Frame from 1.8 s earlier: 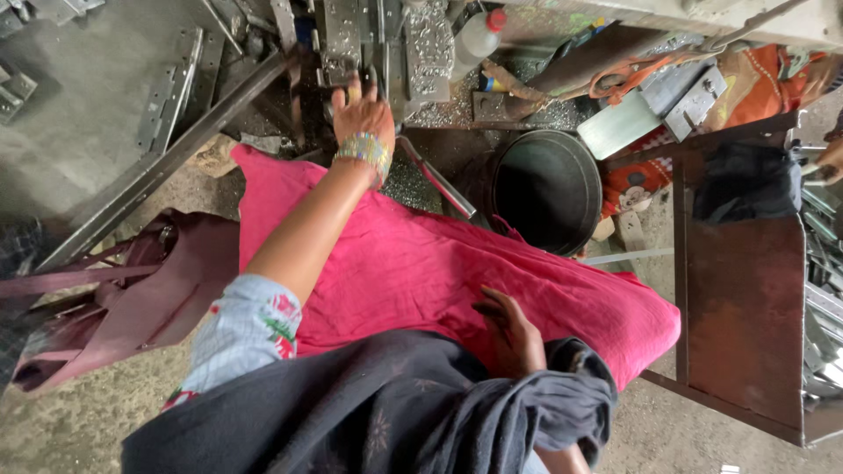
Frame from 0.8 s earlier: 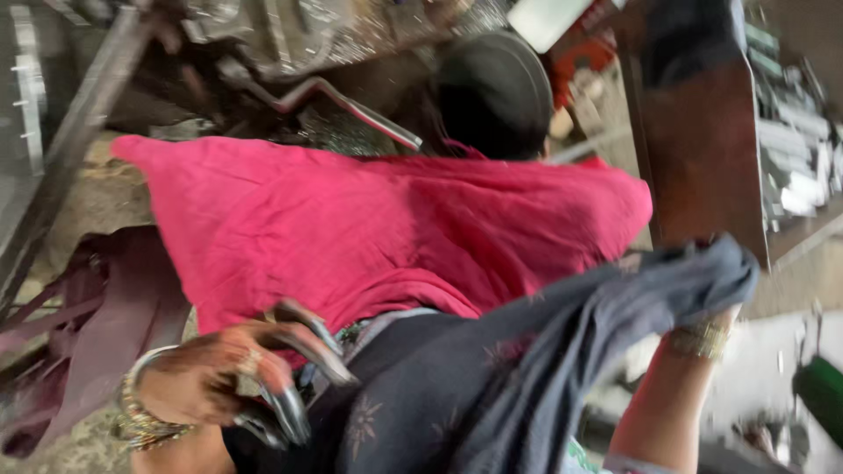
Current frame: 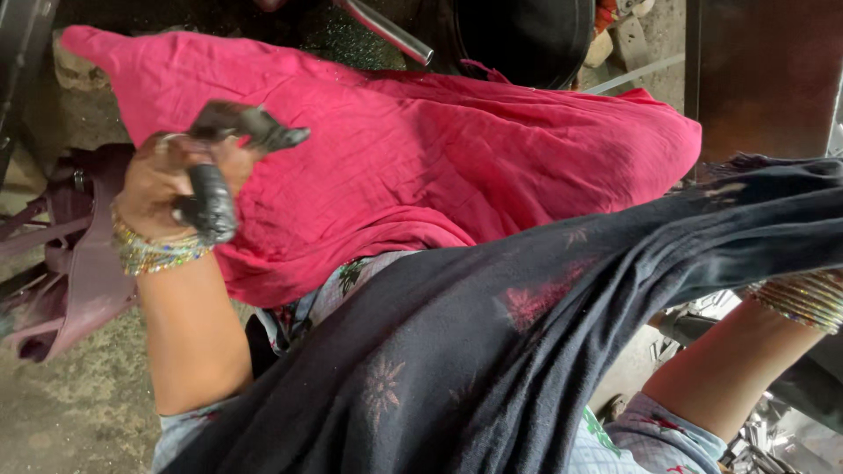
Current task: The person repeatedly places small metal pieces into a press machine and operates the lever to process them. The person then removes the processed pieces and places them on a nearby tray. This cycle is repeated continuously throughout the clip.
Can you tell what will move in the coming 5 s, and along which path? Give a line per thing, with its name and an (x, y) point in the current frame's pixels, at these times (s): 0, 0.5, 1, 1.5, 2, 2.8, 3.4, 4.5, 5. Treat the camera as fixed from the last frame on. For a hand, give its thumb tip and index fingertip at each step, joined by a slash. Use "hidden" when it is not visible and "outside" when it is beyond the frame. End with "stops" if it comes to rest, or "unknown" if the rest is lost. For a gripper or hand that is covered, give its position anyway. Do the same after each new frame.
bent metal press lever: (375, 24) (375, 24) (375, 24) outside (276, 3) (256, 8) (274, 32) (232, 45) (231, 28)
left hand: (237, 181)/(234, 158) (241, 134)/(237, 113) (263, 248)/(293, 215) outside outside outside outside outside outside
right hand: (812, 200)/(840, 202) (807, 192)/(831, 194) (725, 170)/(742, 166) (387, 57)/(398, 3) (373, 76)/(378, 47) (377, 71)/(383, 44) (374, 85)/(387, 71) (366, 61)/(376, 37) (363, 80)/(378, 41)

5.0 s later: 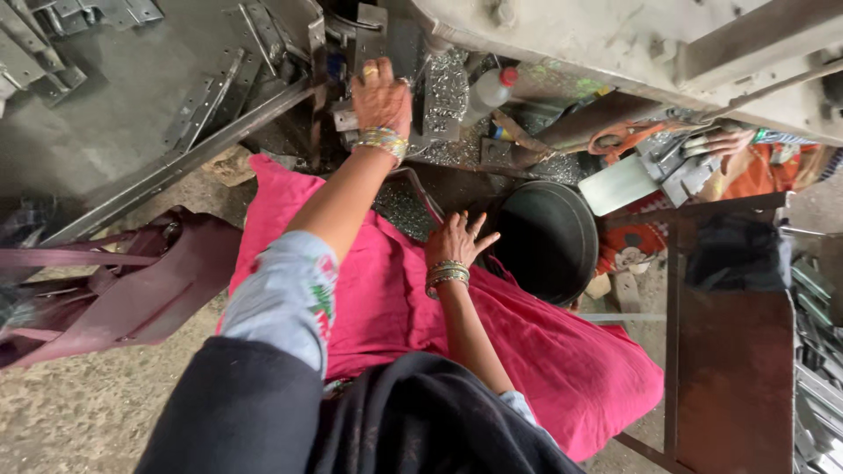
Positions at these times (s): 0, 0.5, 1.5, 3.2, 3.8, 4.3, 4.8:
steel hinge: (402, 55) (402, 62) (402, 71) (404, 76) (405, 55) (320, 53) (242, 78)
steel hinge: (207, 101) (207, 101) (207, 101) (207, 101) (207, 101) (207, 101) (311, 114)
left hand: (401, 89)/(394, 87) (382, 81)/(375, 63) (401, 132)/(395, 125) (378, 81)/(372, 53) (392, 68)/(387, 44) (336, 109)/(334, 97) (217, 93)/(212, 87)

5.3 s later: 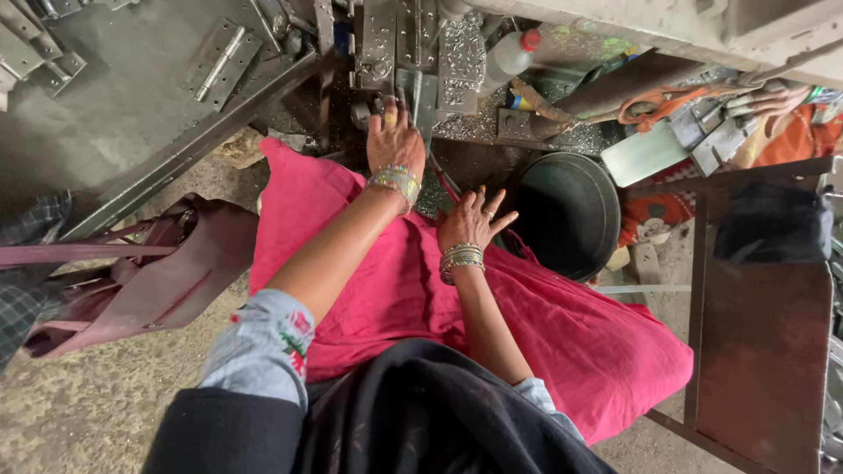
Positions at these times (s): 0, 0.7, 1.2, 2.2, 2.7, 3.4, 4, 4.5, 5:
steel hinge: (416, 103) (409, 71) (415, 57) (417, 46) (412, 29) (434, 12) (444, 102) (428, 84) (425, 61)
left hand: (414, 131)/(406, 128) (412, 101)/(406, 88) (385, 65)/(387, 41) (412, 63)/(421, 58) (410, 53)/(404, 45) (415, 49)/(412, 41) (422, 108)/(420, 87) (420, 102)/(410, 99) (426, 101)/(416, 96)
right hand: (445, 215)/(471, 195) (438, 220)/(463, 203) (443, 225)/(466, 210) (436, 220)/(464, 199) (441, 221)/(462, 203) (428, 225)/(457, 206) (451, 209)/(468, 194) (443, 216)/(467, 196) (446, 219)/(460, 202)

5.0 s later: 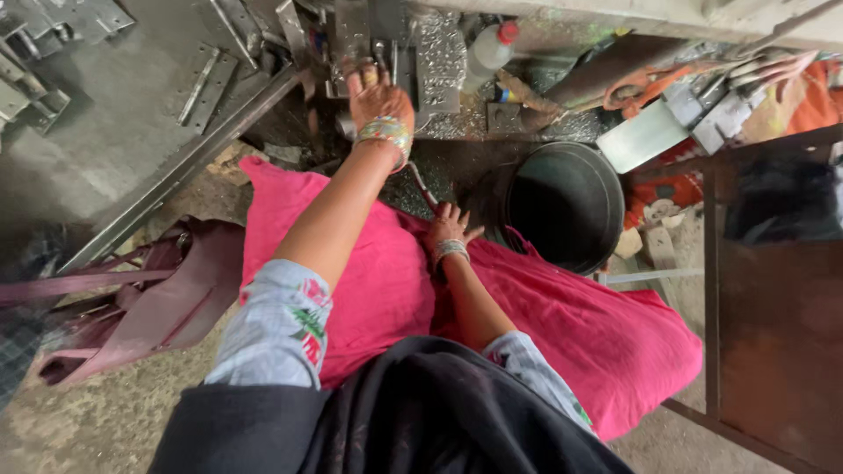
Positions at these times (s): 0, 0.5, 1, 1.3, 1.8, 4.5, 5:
bent metal press lever: (415, 174) (408, 172) (412, 175) (409, 167) (406, 168) (436, 135) (436, 135)
steel hinge: (393, 68) (384, 56) (393, 39) (387, 27) (386, 33) hidden hidden
steel hinge: (204, 87) (204, 87) (204, 87) (204, 87) (204, 87) (218, 71) (218, 58)
left hand: (403, 108)/(395, 104) (395, 101)/(384, 97) (396, 101)/(391, 91) (389, 69)/(381, 59) (389, 78)/(383, 67) (204, 108)/(203, 108) (209, 111)/(204, 106)

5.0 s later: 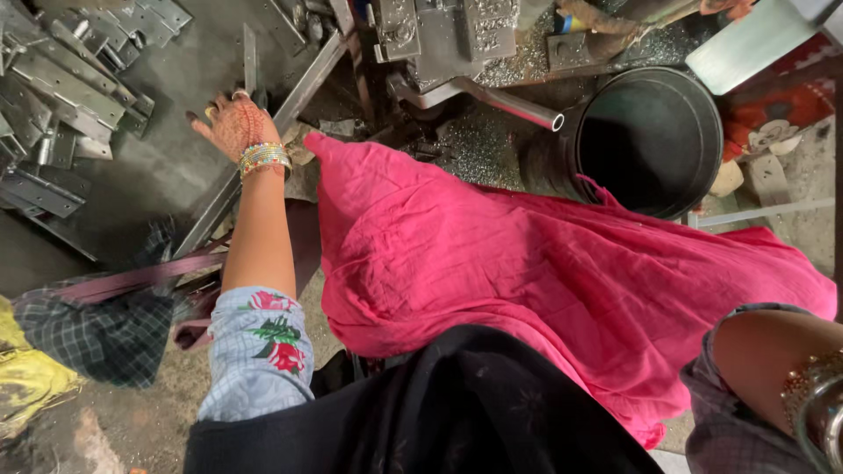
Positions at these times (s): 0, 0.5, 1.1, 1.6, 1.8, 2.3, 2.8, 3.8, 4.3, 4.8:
bent metal press lever: (474, 91) (474, 91) (465, 115) (465, 127) (461, 157) (462, 151) (463, 158) (461, 160) (455, 152) (448, 150)
steel hinge: (250, 63) (259, 94) (388, 59) (421, 38) (419, 42) (419, 35) (419, 29) (417, 20) (422, 83) (428, 25)
left hand: (251, 117)/(246, 113) (249, 131)/(236, 116) (378, 80)/(377, 70) (436, 103)/(432, 105) (430, 103)/(427, 102) (434, 87)/(425, 88) (429, 70)/(423, 58) (416, 41)/(408, 30) (428, 133)/(423, 109) (440, 62)/(434, 43)

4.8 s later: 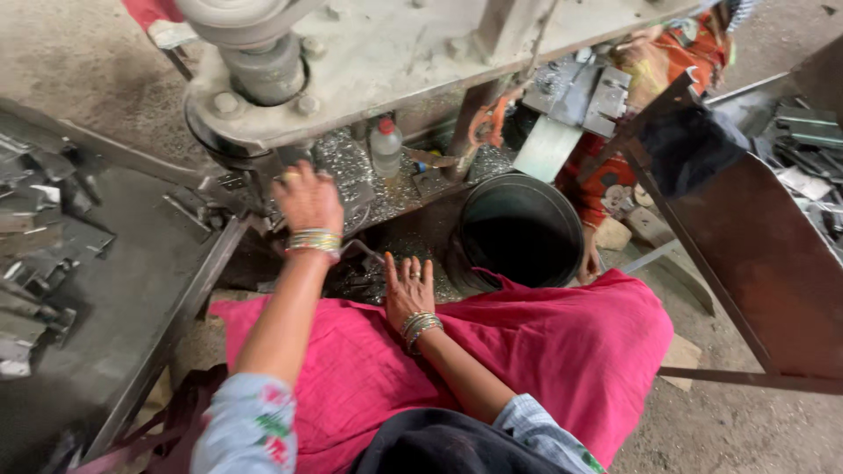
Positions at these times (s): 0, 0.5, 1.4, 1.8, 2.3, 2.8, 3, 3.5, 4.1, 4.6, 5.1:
steel hinge: (300, 165) (311, 196) (305, 178) (306, 169) (300, 158) (285, 161) stops
steel hinge: (191, 211) (191, 211) (191, 211) (191, 211) (191, 211) (191, 211) (190, 207) (123, 322) (148, 265) (165, 249) (185, 239)
left hand: (324, 186)/(315, 175) (332, 231)/(324, 224) (324, 209)/(318, 206) (320, 197)/(319, 194) (317, 180)/(307, 174) (226, 237)/(219, 234) (203, 227)/(203, 209) (142, 328)/(129, 316) (171, 279)/(133, 280) (169, 268)/(146, 253) (187, 263)/(153, 262)
right hand: (392, 289)/(393, 250) (391, 287)/(392, 244) (387, 291)/(406, 260) (381, 295)/(404, 256) (383, 296)/(403, 254) (401, 275)/(406, 256) (405, 272)/(406, 255) (400, 278)/(402, 253) (403, 280)/(405, 256) stops

